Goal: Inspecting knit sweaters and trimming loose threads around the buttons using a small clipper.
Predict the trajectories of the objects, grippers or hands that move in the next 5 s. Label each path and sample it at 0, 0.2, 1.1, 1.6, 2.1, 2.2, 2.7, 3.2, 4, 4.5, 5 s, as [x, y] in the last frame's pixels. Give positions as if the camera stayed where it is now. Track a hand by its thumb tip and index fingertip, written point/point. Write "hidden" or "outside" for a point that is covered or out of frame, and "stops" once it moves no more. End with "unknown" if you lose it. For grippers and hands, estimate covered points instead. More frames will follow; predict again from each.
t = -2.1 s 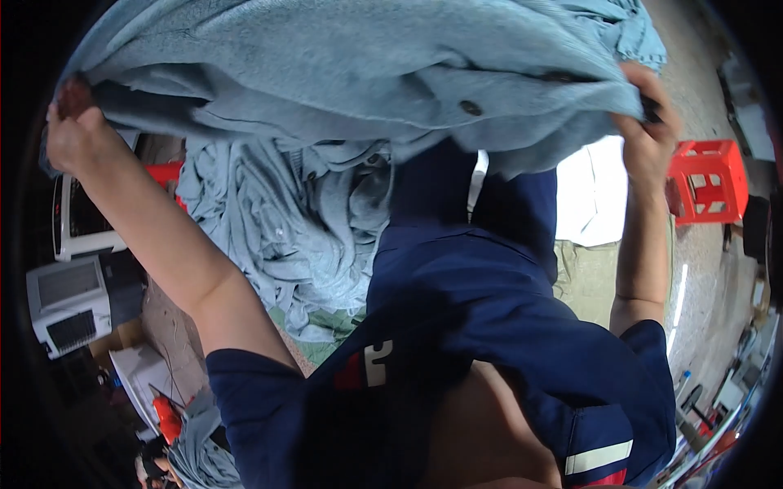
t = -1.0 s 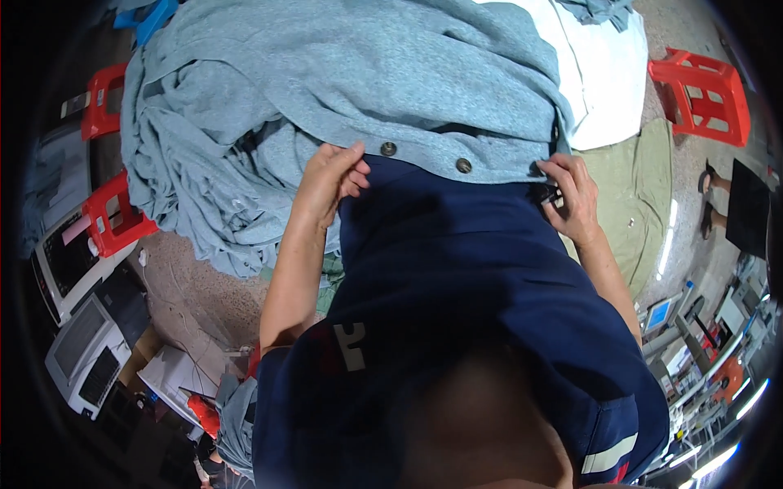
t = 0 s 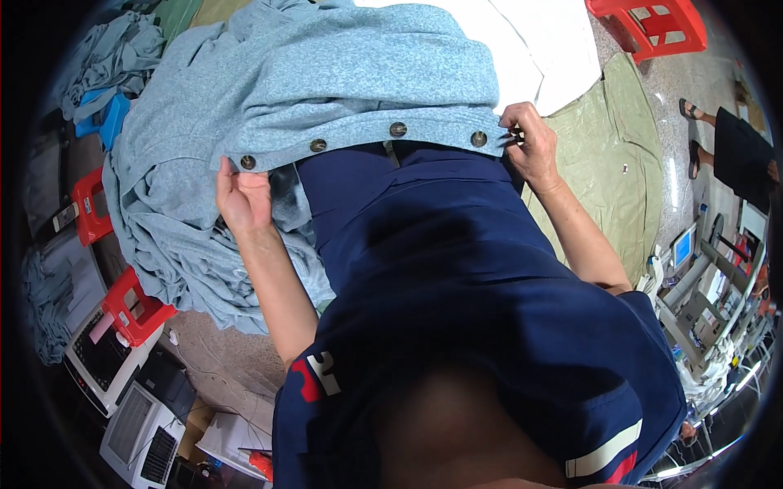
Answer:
light blue knit cardigan: [355, 83] [362, 86] [314, 96] [268, 103] [230, 111] [211, 127] [212, 134] [221, 145] [271, 134] outside [326, 136]
small black thread clipper: [515, 134] [513, 131] [434, 141] [378, 152] [452, 85] [456, 84] hidden hidden [555, 80] [455, 130] [403, 161]
left hand: [221, 160]/[230, 143] [222, 165]/[233, 147] [251, 153]/[262, 132] [261, 139]/[274, 118] [162, 199]/[149, 214] [167, 201]/[157, 214] [180, 240]/[177, 237] [389, 251]/[379, 200] [228, 248]/[232, 196] unknown
right hand: [514, 136]/[508, 123] [509, 134]/[503, 120] [592, 135]/[594, 121] [397, 138]/[375, 125] [456, 96]/[438, 77] [460, 95]/[441, 76] [479, 44]/[470, 36] [433, 207]/[421, 177] [473, 158]/[444, 118] unknown

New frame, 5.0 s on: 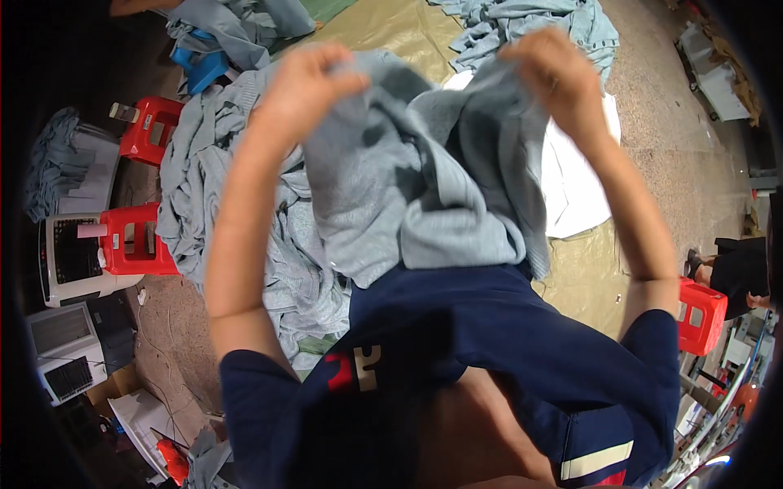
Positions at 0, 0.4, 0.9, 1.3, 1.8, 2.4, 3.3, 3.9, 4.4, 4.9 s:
light blue knit cardigan: [428, 171] [433, 156] [427, 195] [424, 194] [415, 189] [418, 187] [422, 192] [406, 178] [407, 148] [408, 178]
small black thread clipper: [473, 204] [446, 216] [451, 174] [437, 172] [452, 158] [453, 158] [466, 180] [472, 177] [442, 181] [436, 158]
left hand: [365, 81]/[365, 71] [420, 168]/[419, 160] [423, 176]/[417, 155] [413, 166]/[405, 154] [410, 166]/[400, 155] [418, 169]/[401, 164] [352, 178]/[352, 168] [380, 148]/[379, 141] [411, 175]/[408, 154] [401, 171]/[390, 153]
right hand: [521, 74]/[505, 57] [437, 185]/[437, 177] [428, 170]/[429, 151] [427, 168]/[431, 154] [431, 163]/[437, 153] [432, 165]/[438, 154] [459, 189]/[462, 177] [448, 145]/[436, 132] [428, 173]/[419, 160] [416, 167]/[424, 154]

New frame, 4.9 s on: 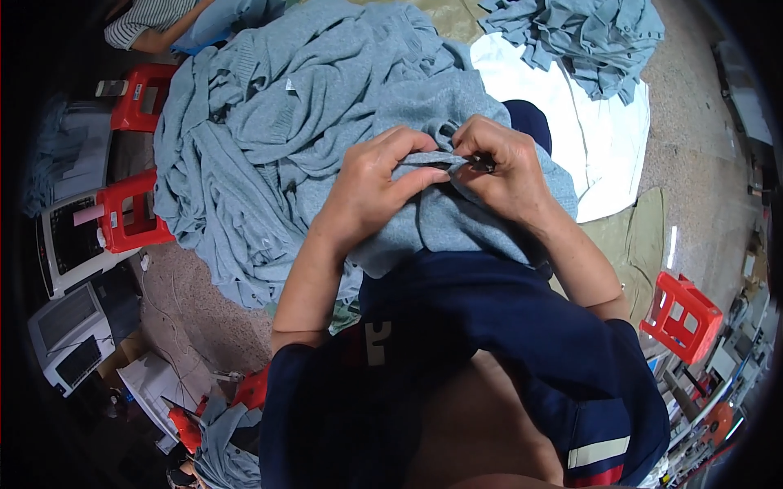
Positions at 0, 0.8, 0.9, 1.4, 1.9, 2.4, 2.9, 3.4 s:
light blue knit cardigan: [447, 183] [452, 186] [454, 189] [459, 187] [476, 160] [472, 171] [473, 176] [465, 185]
small black thread clipper: [481, 163] [522, 180] [525, 182] [563, 189] [485, 235] [476, 191] [484, 187] [516, 173]
left hand: [440, 176]/[428, 153] [363, 193]/[355, 183] [366, 188]/[357, 177] [361, 192]/[359, 179] [448, 159]/[450, 158] [445, 196]/[440, 172] [436, 185]/[426, 172] [360, 203]/[348, 198]
right hand: [456, 169]/[468, 157] [514, 188]/[515, 172] [516, 196]/[516, 181] [542, 157]/[541, 142] [475, 194]/[471, 179] [451, 187]/[456, 165] [462, 184]/[475, 174] [515, 183]/[512, 167]

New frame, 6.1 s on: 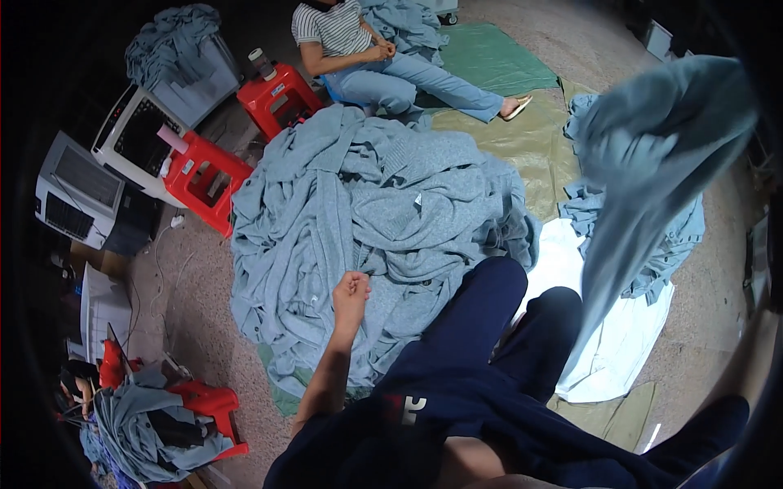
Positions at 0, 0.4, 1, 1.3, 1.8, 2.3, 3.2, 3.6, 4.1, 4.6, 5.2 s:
light blue knit cardigan: [655, 165] [685, 146] [644, 188] hidden hidden hidden hidden hidden hidden hidden hidden
light blue knit cardigan: hidden [353, 163] [366, 156] [396, 183] [454, 208] [511, 271] [508, 332] [505, 330] [523, 317] [417, 203] [518, 343]
small black thread clipper: hidden hidden [607, 281] [611, 293] [618, 315] [648, 392] hidden hidden [682, 334] [645, 350] [584, 368]
left hand: [366, 274]/[368, 278] [353, 237]/[348, 230] [362, 135]/[360, 137] [529, 314]/[533, 305] [507, 294]/[512, 265] [413, 234]/[416, 220] [260, 318]/[263, 318] [425, 294]/[432, 258] [195, 122]/[206, 92] unknown
right hand: outside/[617, 10] [744, 189]/[739, 189] [591, 285]/[588, 287] [529, 257]/[513, 258] [601, 320]/[602, 315] [636, 393]/[635, 387] [616, 440]/[614, 442] [613, 423]/[613, 422] [675, 328]/[672, 322] [623, 199]/[615, 195] [521, 389]/[526, 374]

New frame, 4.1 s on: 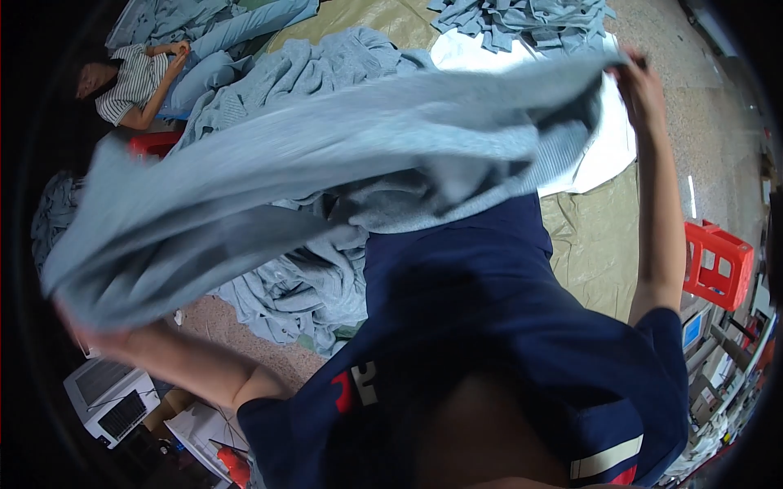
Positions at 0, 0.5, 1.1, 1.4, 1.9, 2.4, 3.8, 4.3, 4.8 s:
light blue knit cardigan: [355, 159] [244, 150] [443, 177] [432, 178] [446, 176] [450, 198] [408, 184] [404, 180] [421, 165]
small black thread clipper: [636, 61] [603, 95] [545, 153] [509, 186] [521, 220] [537, 155] [470, 152] [426, 244] [478, 179]
right hand: [623, 59]/[615, 54] outside [496, 217]/[490, 198] [518, 191]/[505, 176] [534, 217]/[523, 207] [517, 162]/[513, 141] [466, 156]/[462, 143] [417, 250]/[406, 249] [478, 171]/[483, 166]

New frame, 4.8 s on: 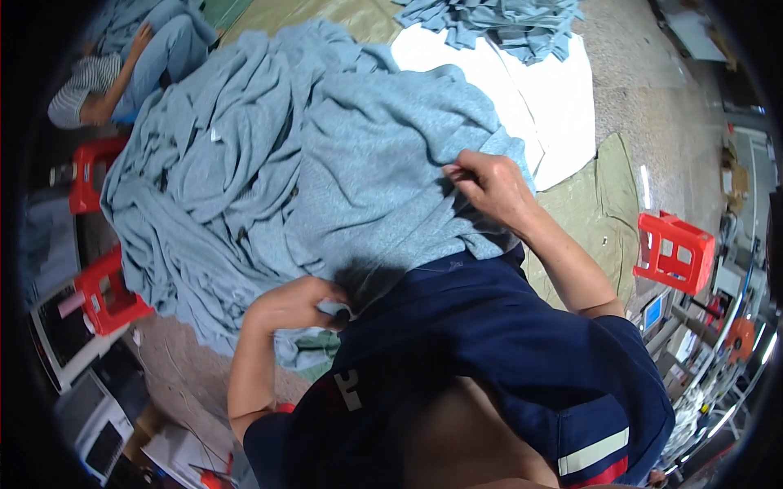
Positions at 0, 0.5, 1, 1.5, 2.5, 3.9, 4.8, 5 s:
light blue knit cardigan: [398, 171] [414, 178] [398, 203] [413, 188] [397, 175] [387, 185] [366, 189] [363, 188]
small black thread clipper: [455, 185] [491, 133] [473, 191] [472, 202] [513, 57] hidden [420, 121] [453, 126]
left hand: [335, 320]/[343, 299] [343, 206]/[353, 181] [274, 193]/[271, 182] [316, 98]/[315, 87] [263, 173]/[256, 175] [268, 170]/[268, 177] [299, 198]/[296, 189] [293, 198]/[288, 186]
right hand: [454, 175]/[460, 169] [484, 143]/[490, 129] [452, 196]/[473, 188] [465, 206]/[477, 193] [519, 70]/[522, 59] [488, 209]/[460, 178] [408, 140]/[399, 128] [432, 144]/[432, 126]

